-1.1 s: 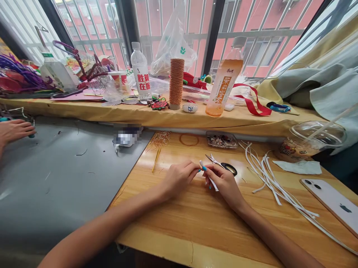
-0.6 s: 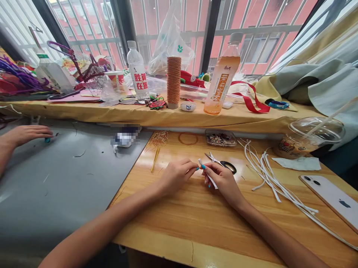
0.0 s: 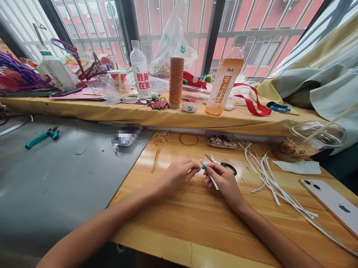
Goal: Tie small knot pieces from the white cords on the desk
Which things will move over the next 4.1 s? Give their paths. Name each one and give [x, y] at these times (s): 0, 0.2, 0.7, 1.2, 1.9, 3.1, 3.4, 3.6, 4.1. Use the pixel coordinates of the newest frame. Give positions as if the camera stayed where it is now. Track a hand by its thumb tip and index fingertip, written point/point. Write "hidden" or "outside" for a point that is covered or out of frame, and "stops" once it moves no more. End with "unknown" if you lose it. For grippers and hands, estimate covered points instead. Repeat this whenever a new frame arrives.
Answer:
short white cord piece: [209, 174] [209, 174] [210, 175] [210, 174] [199, 173] [203, 177] [202, 177] [197, 174] [196, 168]
left hand: [197, 170]/[199, 171] [200, 171]/[203, 171] [199, 172]/[203, 174] [193, 166]/[197, 163] [193, 171]/[195, 171] [194, 169]/[198, 172] [194, 172]/[197, 173] [191, 169]/[195, 170] [194, 161]/[194, 164]
right hand: [205, 166]/[203, 172] [207, 166]/[204, 170] [206, 167]/[202, 168] [205, 166]/[200, 166] [199, 175]/[193, 179] [202, 166]/[198, 171] [205, 167]/[202, 172] [204, 172]/[202, 177] [201, 184]/[194, 181]

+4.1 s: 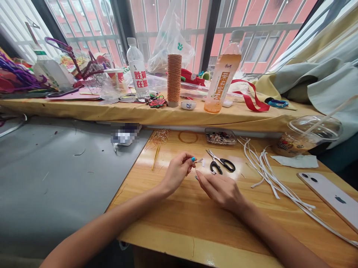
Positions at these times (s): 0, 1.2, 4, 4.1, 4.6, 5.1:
short white cord piece: [196, 165] [207, 179] [202, 175] [202, 173] [196, 170] [196, 168]
left hand: [194, 158]/[194, 161] [200, 170]/[200, 161] [195, 164]/[197, 164] stops
right hand: [202, 181]/[194, 178] [209, 158]/[202, 159] unknown

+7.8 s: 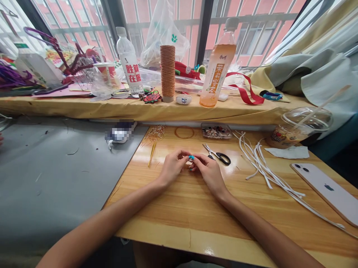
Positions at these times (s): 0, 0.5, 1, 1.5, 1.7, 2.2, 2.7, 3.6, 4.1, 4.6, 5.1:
left hand: [190, 156]/[191, 157] [190, 159]/[193, 158] [192, 159]/[190, 154] [192, 157]/[192, 153] [192, 155]/[192, 152] [195, 161]/[196, 158] [191, 160]/[195, 162] [193, 160]/[192, 163] [192, 154]/[193, 159] [192, 159]/[197, 163] [193, 162]/[194, 165]
right hand: [192, 158]/[189, 157] [192, 156]/[189, 157] [192, 157]/[191, 159] [196, 156]/[192, 157] [197, 158]/[190, 157] [198, 160]/[191, 157] [196, 163]/[190, 159] [198, 160]/[193, 159] [201, 159]/[196, 158] [201, 160]/[195, 160] [201, 161]/[194, 162]

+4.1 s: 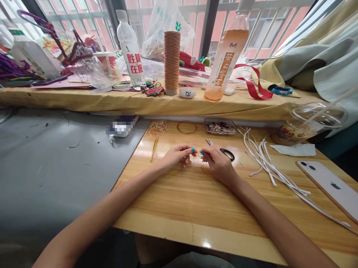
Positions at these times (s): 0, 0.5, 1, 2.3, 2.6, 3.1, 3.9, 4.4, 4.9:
left hand: [196, 150]/[197, 155] [196, 155]/[200, 159] [197, 157]/[198, 161] [199, 155]/[193, 156] [194, 156]/[196, 159] [190, 154]/[192, 158] [198, 152]/[198, 153] [197, 150]/[195, 151] [195, 153]/[192, 154]
right hand: [205, 155]/[199, 154] [204, 156]/[199, 156] [204, 157]/[198, 157] [201, 158]/[195, 156] [200, 157]/[196, 157] [204, 153]/[200, 154] [207, 147]/[207, 147] [212, 147]/[212, 148] [201, 150]/[204, 157]

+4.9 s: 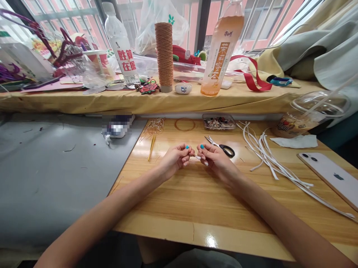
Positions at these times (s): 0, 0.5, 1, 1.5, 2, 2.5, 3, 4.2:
short white cord piece: [195, 156] [194, 157] [196, 158] [210, 157] [209, 163] [194, 145] [190, 141] [187, 144]
black-handled scissors: [220, 148] [220, 148] [220, 148] [220, 148] [220, 148] [219, 149] [224, 152] [209, 158]
left hand: [193, 150]/[190, 152] [191, 150]/[189, 152] [194, 152]/[191, 155] [203, 158]/[206, 146] [207, 159]/[207, 149] [192, 147]/[194, 143] [187, 144]/[188, 143] [183, 142]/[188, 144]
right hand: [199, 147]/[202, 153] [199, 149]/[202, 155] [202, 149]/[205, 156] [215, 141]/[223, 152] [210, 146]/[216, 157] [230, 152]/[229, 146] [226, 159]/[223, 153] [198, 162]/[204, 166]

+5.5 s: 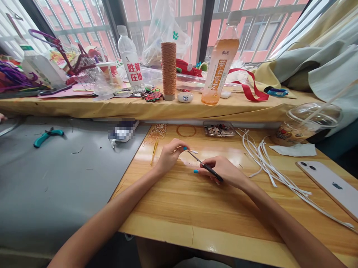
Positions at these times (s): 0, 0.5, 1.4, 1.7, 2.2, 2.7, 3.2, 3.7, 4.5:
short white cord piece: [191, 151] [189, 144] [200, 159] [199, 160] [200, 156] [201, 154] [203, 152] [200, 155] [201, 149]
black-handled scissors: [205, 166] [219, 156] [219, 153] stops
left hand: [185, 148]/[189, 149] [184, 144]/[188, 142] [197, 159]/[199, 160] [197, 160]/[198, 160] [196, 157]/[197, 162] [197, 154]/[199, 161] [198, 161]/[198, 166] [195, 157]/[196, 160] [191, 158]/[197, 153]
right hand: [195, 171]/[207, 176] [220, 161]/[216, 145] [204, 158]/[200, 163] [203, 159]/[202, 167] [203, 153]/[201, 160] [204, 151]/[201, 159] [203, 152]/[202, 156] [201, 157]/[200, 159] [218, 159]/[208, 155]

